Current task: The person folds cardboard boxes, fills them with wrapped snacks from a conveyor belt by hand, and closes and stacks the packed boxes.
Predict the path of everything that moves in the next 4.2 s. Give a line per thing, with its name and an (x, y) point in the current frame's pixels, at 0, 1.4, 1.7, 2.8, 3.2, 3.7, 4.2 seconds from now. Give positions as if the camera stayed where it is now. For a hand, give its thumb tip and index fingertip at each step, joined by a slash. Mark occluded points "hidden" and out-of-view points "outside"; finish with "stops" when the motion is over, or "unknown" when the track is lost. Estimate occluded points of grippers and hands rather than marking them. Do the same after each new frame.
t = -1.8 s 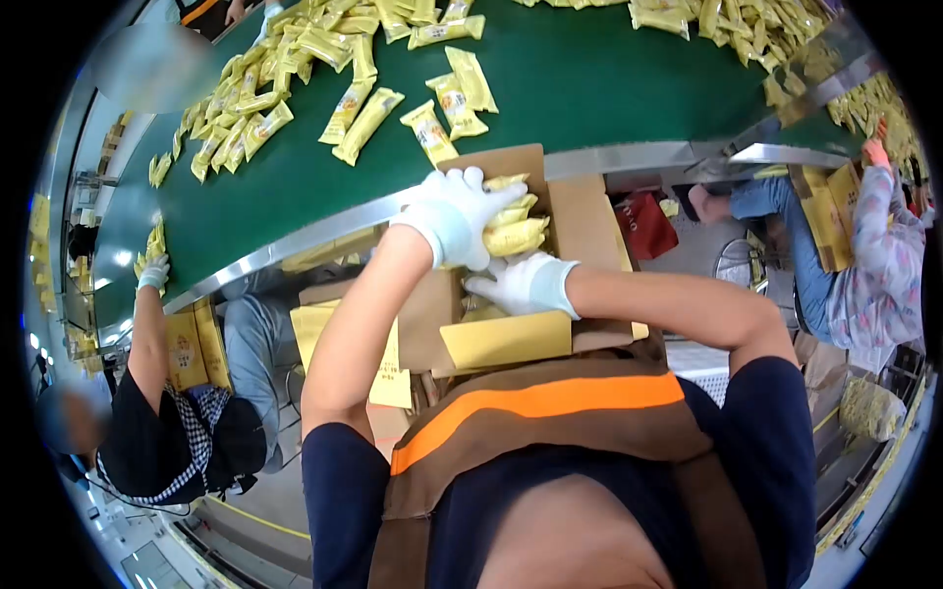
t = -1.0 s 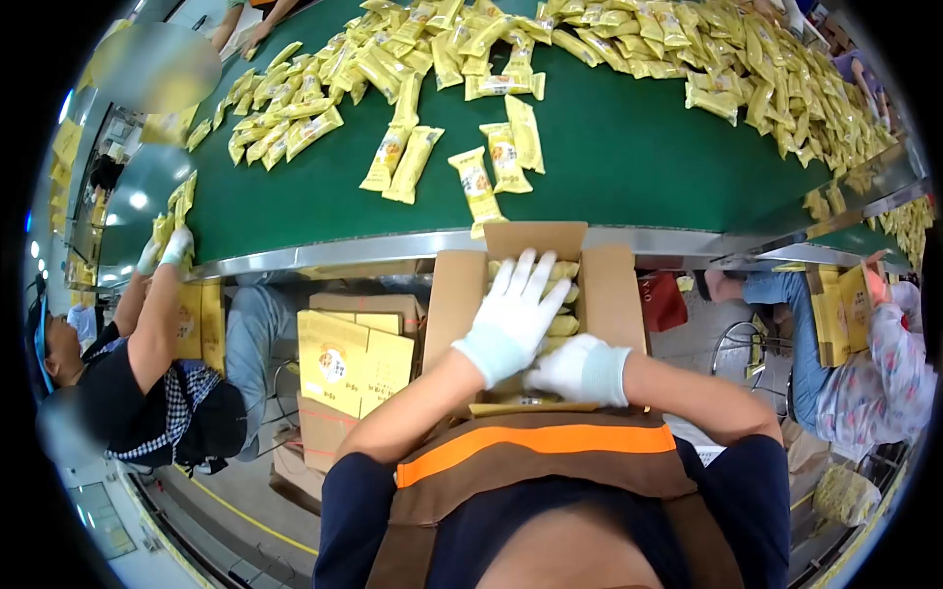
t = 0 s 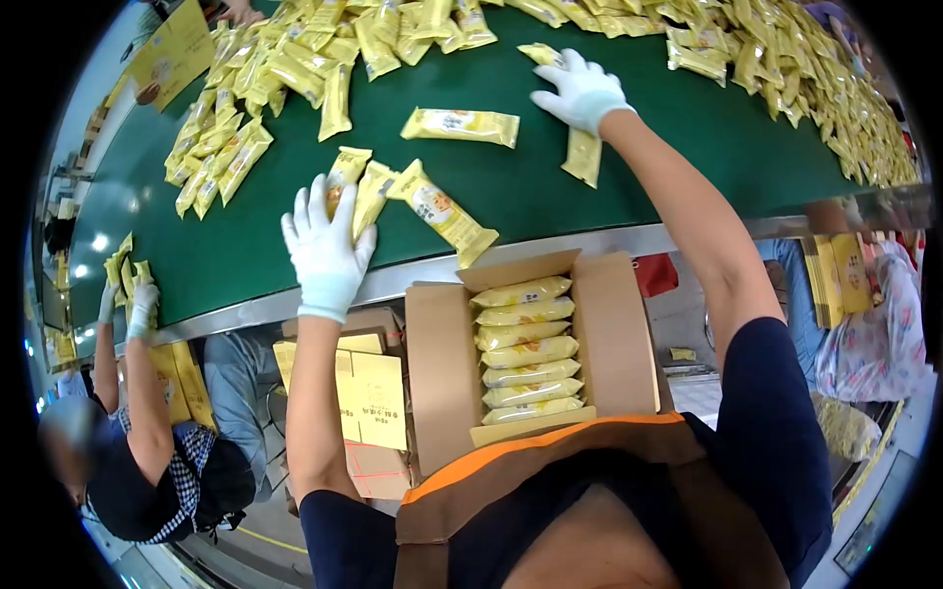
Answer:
yellow cardboard box: (530, 353) (530, 353) (530, 353) (522, 360) (533, 327) hidden hidden
bunch of yellow wrapped snacks: (358, 191) (400, 228) (387, 236) (526, 357) (612, 336) hidden hidden
bunch of yellow wrapped snacks: (581, 140) (443, 123) (505, 144) (540, 393) (543, 397) hidden hidden
left hand: (366, 227)/(348, 188) (403, 249)/(382, 204) (393, 251)/(361, 200) (533, 323)/(534, 279) (398, 308)/(424, 281) (515, 338)/(507, 303) (469, 330)/(466, 302)
right hand: (531, 98)/(535, 71) (426, 133)/(448, 112) (517, 184)/(505, 125) (609, 375)/(582, 374) (691, 471)/(702, 466) unknown

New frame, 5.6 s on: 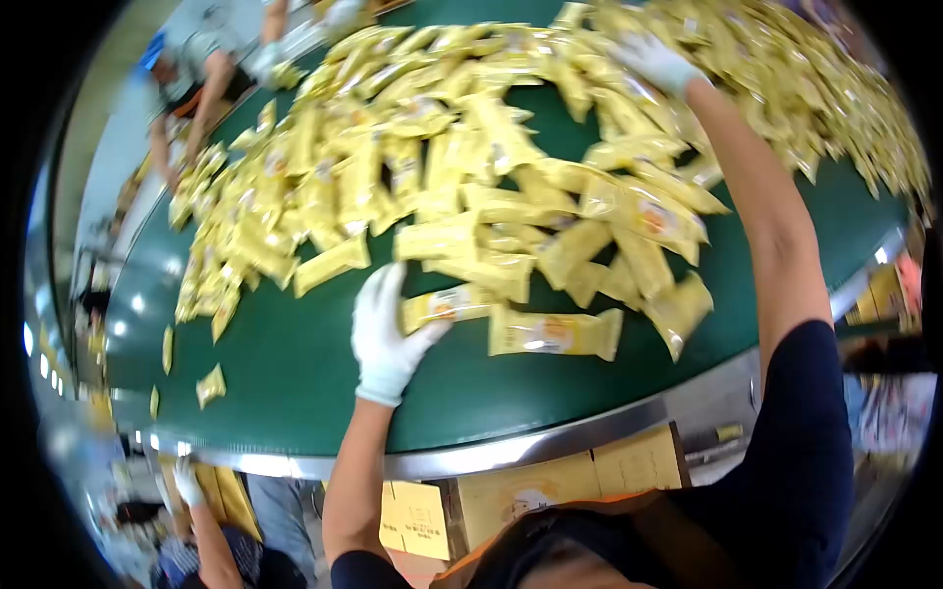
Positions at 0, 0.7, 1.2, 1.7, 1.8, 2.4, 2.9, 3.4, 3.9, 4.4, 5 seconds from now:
yellow cardboard box: (560, 483) (560, 483) (579, 492) (593, 578) (595, 578) (638, 584) outside (631, 578) (605, 583) (606, 530) (629, 512)
pile of yellow wrapped snacks: (604, 214) (584, 259) (584, 259) (584, 259) (584, 259) (584, 259) (584, 259) (584, 259) (584, 259) (584, 259) hidden
left hand: (446, 325)/(402, 265) (497, 508)/(473, 486) (477, 509)/(482, 481) outside/(452, 554) outside/(454, 552) outside outside/(658, 580) (492, 578)/(498, 535) (593, 578)/(584, 554) (565, 534)/(543, 485) (554, 367)/(574, 329)
right hand: (614, 80)/(595, 51) (682, 455)/(685, 439) (669, 471)/(679, 426) (695, 558)/(703, 550) (695, 571)/(701, 564) (627, 578)/(627, 565) (673, 554)/(664, 539) (716, 566)/(708, 535) outside (635, 528)/(634, 488) (689, 330)/(695, 297)

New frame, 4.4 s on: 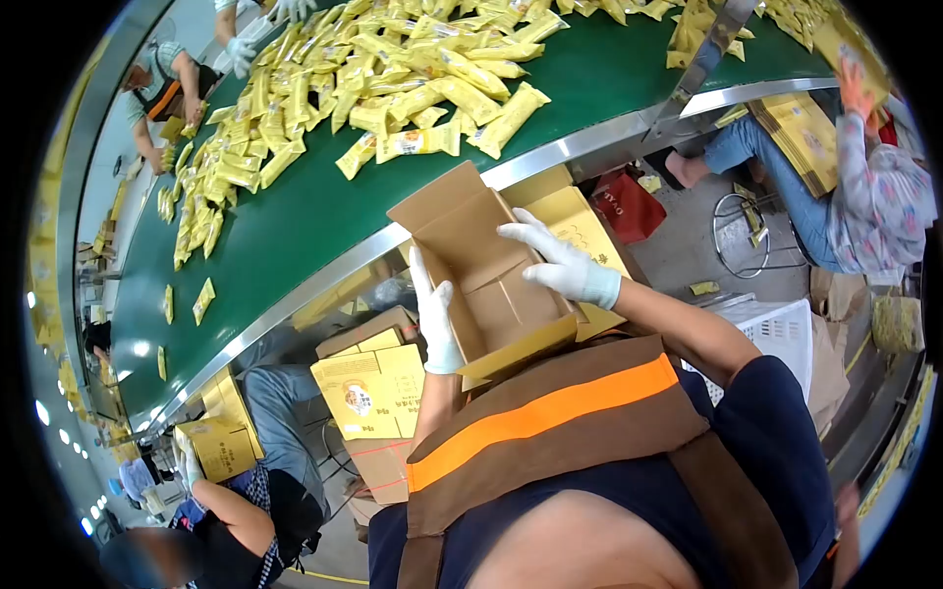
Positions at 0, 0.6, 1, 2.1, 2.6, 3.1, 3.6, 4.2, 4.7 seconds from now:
yellow cardboard box: (491, 280) (507, 250) stops
bunch of yellow wrapped snacks: hidden (427, 140) (426, 83) (390, 167) (384, 174) (407, 152) (421, 152) (423, 155) (352, 157)
bunch of yellow wrapped snacks: hidden (511, 109) (500, 83) (585, 83) (541, 99) (507, 107) (506, 121) (542, 126) (544, 128)
left hand: (451, 286)/(425, 244) (421, 160)/(426, 129) (423, 100)/(415, 74) (393, 193)/(376, 161) (402, 196)/(371, 157) (421, 176)/(401, 139) (433, 183)/(409, 134) (438, 182)/(396, 135) (369, 173)/(332, 140)
right hand: (521, 277)/(500, 230) (523, 115)/(520, 93) (513, 97)/(511, 71) (574, 93)/(582, 75) (546, 113)/(529, 85) (525, 126)/(512, 99) (522, 147)/(521, 102) (547, 125)/(532, 89) (578, 147)/(544, 108)

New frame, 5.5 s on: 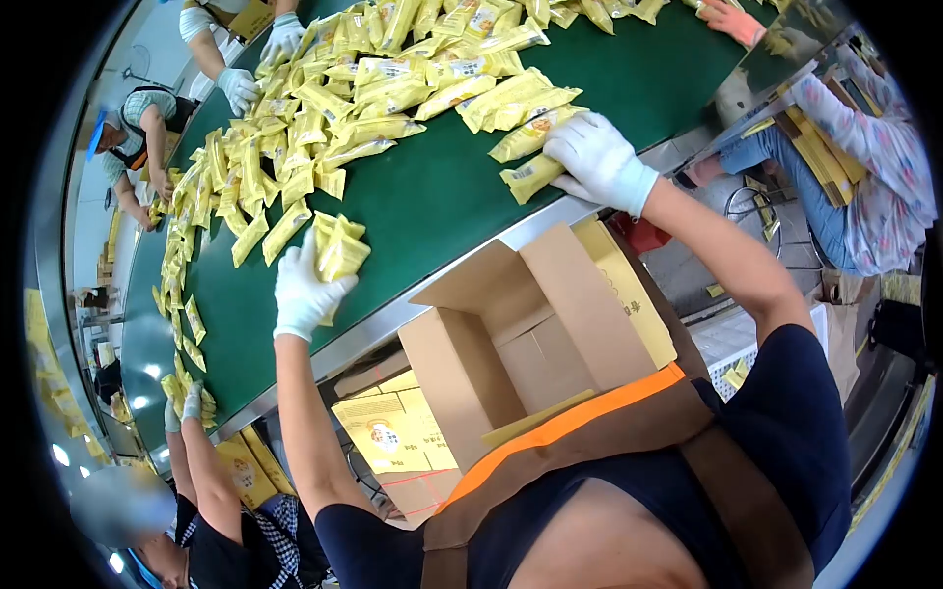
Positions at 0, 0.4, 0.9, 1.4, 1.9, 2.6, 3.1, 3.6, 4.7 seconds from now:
bunch of yellow wrapped snacks: (334, 253) (334, 252) (337, 253) (336, 252) (334, 251) (339, 252) (341, 249) (349, 250) (563, 290)
bunch of yellow wrapped snacks: (538, 169) (522, 138) (552, 167) (518, 129) (534, 199) (538, 153) (507, 136) (542, 151) (576, 377)
left hand: (351, 281)/(310, 230) (352, 282)/(309, 235) (356, 283)/(312, 235) (355, 276)/(303, 233) (357, 274)/(305, 232) (358, 273)/(305, 232) (364, 274)/(308, 237) (365, 279)/(307, 233) (561, 311)/(570, 267)
right hand: (560, 178)/(550, 149) (527, 144)/(517, 121) (557, 186)/(546, 143) (529, 133)/(526, 99) (557, 211)/(546, 168) (565, 177)/(539, 131) (528, 158)/(495, 119) (562, 181)/(527, 116) (588, 394)/(589, 381)

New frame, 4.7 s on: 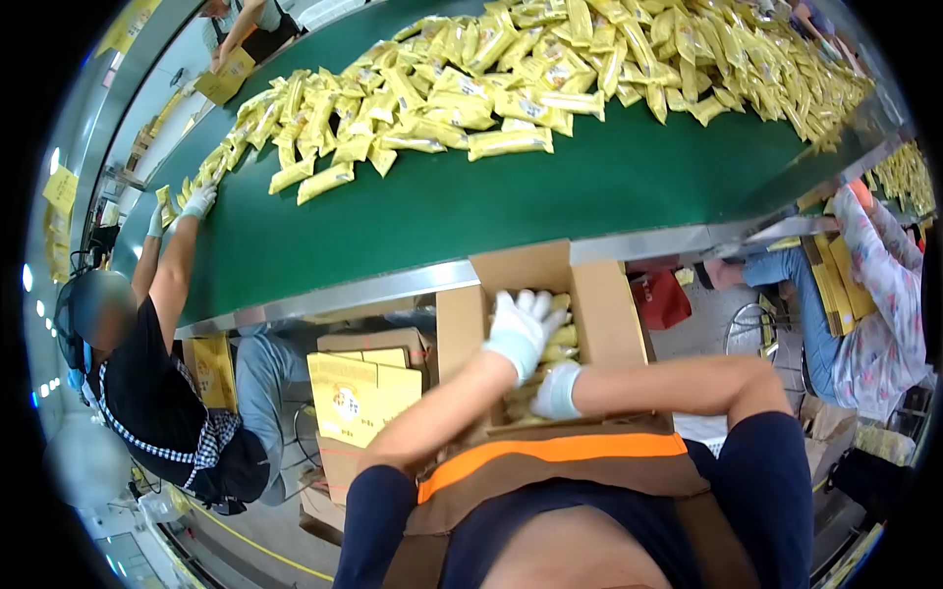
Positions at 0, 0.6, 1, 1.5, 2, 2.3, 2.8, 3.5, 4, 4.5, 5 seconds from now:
bunch of yellow wrapped snacks: (528, 401) (546, 363) stops
bunch of yellow wrapped snacks: hidden hidden (453, 211) (459, 212) (485, 199) (443, 218) (456, 222) (462, 186) (465, 196) (421, 218) (381, 168)
bunch of yellow wrapped snacks: hidden hidden (560, 198) (541, 229) (610, 167) (607, 187) (613, 190) (556, 122) (637, 178) (520, 161) (505, 181)
left hand: (536, 338)/(557, 305) (386, 141)/(366, 127) (435, 205)/(430, 177) (450, 237)/(449, 200) (469, 214)/(471, 180) (436, 237)/(433, 205) (449, 240)/(443, 204) (460, 213)/(455, 161) (466, 223)/(453, 174) (425, 231)/(397, 179) (399, 165)/(361, 162)
right hand: (531, 415)/(537, 407) (509, 50)/(523, 46) (527, 163)/(514, 137) (569, 237)/(565, 210) (616, 179)/(625, 164) (618, 191)/(625, 165) (629, 197)/(629, 179) (545, 113)/(567, 110) (627, 197)/(640, 160) (489, 169)/(517, 153) (482, 195)/(517, 151)

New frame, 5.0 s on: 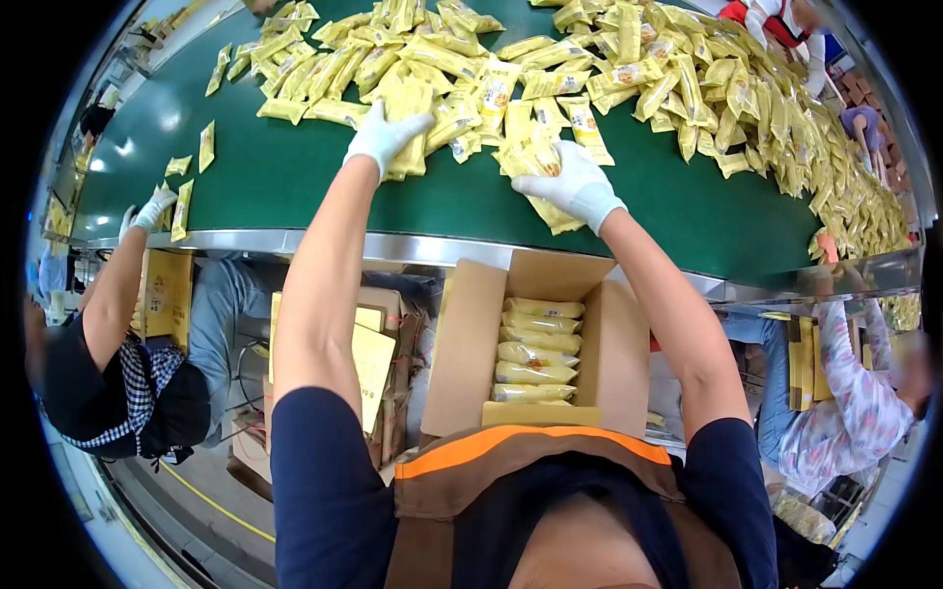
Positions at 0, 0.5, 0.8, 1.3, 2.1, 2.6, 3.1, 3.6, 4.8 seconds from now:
bunch of yellow wrapped snacks: (404, 118) (378, 191) (381, 191) (570, 333) (564, 310) stops
bunch of yellow wrapped snacks: (538, 174) (616, 219) (650, 226) (516, 405) (554, 371) stops
bunch of yellow wrapped snacks: hidden hidden hidden hidden (447, 123) (454, 122) (512, 159) (495, 158) (492, 177)
bunch of yellow wrapped snacks: hidden hidden hidden (587, 131) (587, 131) (555, 126) (642, 201) (553, 186) (512, 139)
left hand: (430, 122)/(384, 105) (386, 227)/(357, 150) (392, 227)/(355, 149) (539, 368)/(589, 286) (532, 246)/(559, 218) (448, 153)/(438, 112) (491, 178)/(491, 134) (479, 167)/(475, 141) (488, 210)/(495, 165)
right hand: (519, 185)/(563, 147) (620, 258)/(632, 198) (634, 281)/(645, 206) (528, 412)/(511, 376) (610, 254)/(586, 234) (552, 135)/(553, 118) (654, 218)/(665, 189) (572, 204)/(584, 182) (507, 157)/(509, 124)

